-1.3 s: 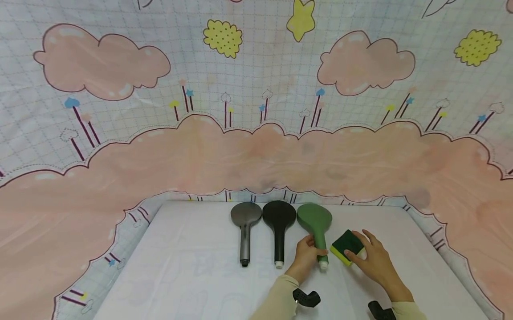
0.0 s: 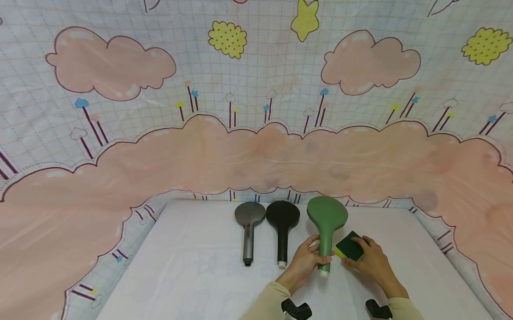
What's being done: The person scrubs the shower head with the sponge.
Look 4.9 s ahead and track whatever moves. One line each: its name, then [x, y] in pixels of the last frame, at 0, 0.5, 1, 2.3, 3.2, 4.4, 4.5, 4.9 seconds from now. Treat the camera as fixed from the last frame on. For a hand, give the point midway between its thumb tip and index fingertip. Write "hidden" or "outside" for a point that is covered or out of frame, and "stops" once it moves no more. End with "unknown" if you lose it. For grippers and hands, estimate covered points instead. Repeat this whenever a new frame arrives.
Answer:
green shower head: [327, 221] [322, 217] [318, 214] [287, 208] [279, 211] stops
green and yellow sponge: [350, 246] [349, 245] [348, 245] [341, 232] [321, 226] [297, 224] [297, 225] [291, 231]
left hand: [322, 247] [316, 244] [308, 242] [275, 239] [265, 239] [261, 240] stops
right hand: [341, 249] [341, 249] [341, 247] [332, 233] [312, 229] [287, 231] [287, 231] [281, 238]

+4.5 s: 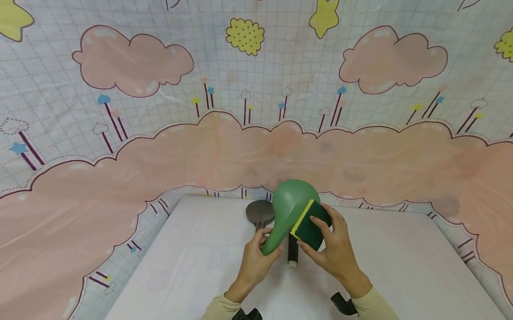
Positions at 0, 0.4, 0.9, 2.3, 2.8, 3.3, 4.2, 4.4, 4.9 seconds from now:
green and yellow sponge: [311, 225] [304, 231] [311, 227] [317, 224] [322, 221] [319, 222] [323, 222] [318, 226] [322, 221]
left hand: [274, 238] [272, 240] [271, 243] [275, 244] [276, 249] [273, 248] [274, 251] [274, 250] [277, 247]
right hand: [300, 231] [294, 238] [302, 233] [306, 230] [310, 227] [307, 227] [312, 227] [306, 231] [313, 226]

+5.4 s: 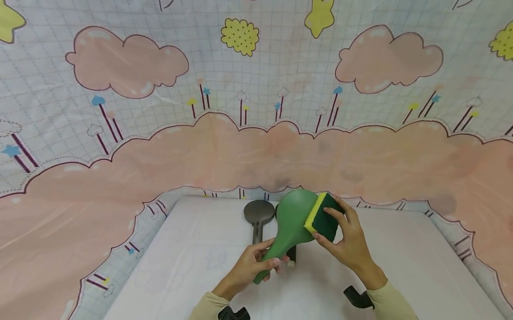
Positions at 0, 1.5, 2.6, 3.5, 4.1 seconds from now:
green and yellow sponge: [324, 216] [324, 212] [321, 213] [305, 221] [318, 209]
right hand: [314, 222] [315, 216] [312, 219] [296, 227] [310, 214]

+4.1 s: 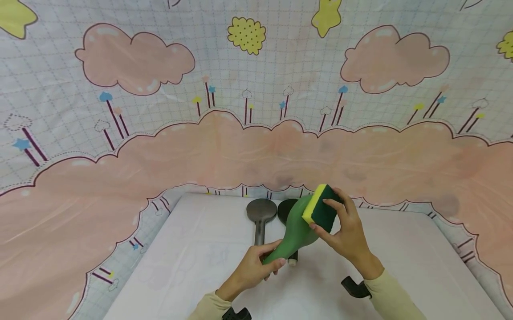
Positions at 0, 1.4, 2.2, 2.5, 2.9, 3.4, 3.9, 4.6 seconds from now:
green shower head: [298, 227] [287, 218] [286, 214] [286, 215] [286, 217] [286, 219] [286, 218] [286, 231]
green and yellow sponge: [321, 208] [311, 220] [304, 232] [307, 228] [315, 221] [315, 225] [316, 229] [324, 224]
left hand: [280, 250] [274, 243] [273, 239] [272, 240] [268, 243] [266, 244] [266, 242] [261, 249]
right hand: [313, 213] [302, 228] [295, 242] [298, 238] [306, 230] unknown

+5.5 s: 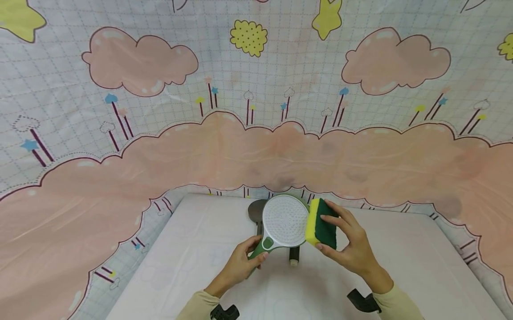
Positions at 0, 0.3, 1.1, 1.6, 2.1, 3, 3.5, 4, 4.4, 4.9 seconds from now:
right hand: [312, 231] [313, 231] [312, 230] [312, 229] [313, 228] [319, 224] [318, 224] [319, 222] [317, 220] [309, 221]

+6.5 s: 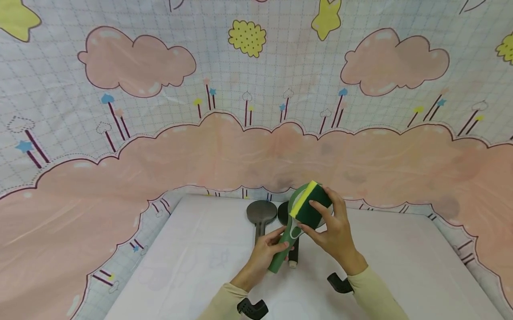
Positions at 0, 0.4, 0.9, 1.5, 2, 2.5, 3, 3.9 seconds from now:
green and yellow sponge: [310, 204] [309, 207] [317, 205] [314, 208] [320, 212] [320, 213] [314, 218] [312, 219]
right hand: [300, 214] [297, 216] [304, 213] [303, 215] [308, 218] [308, 220] [302, 224] [300, 226]

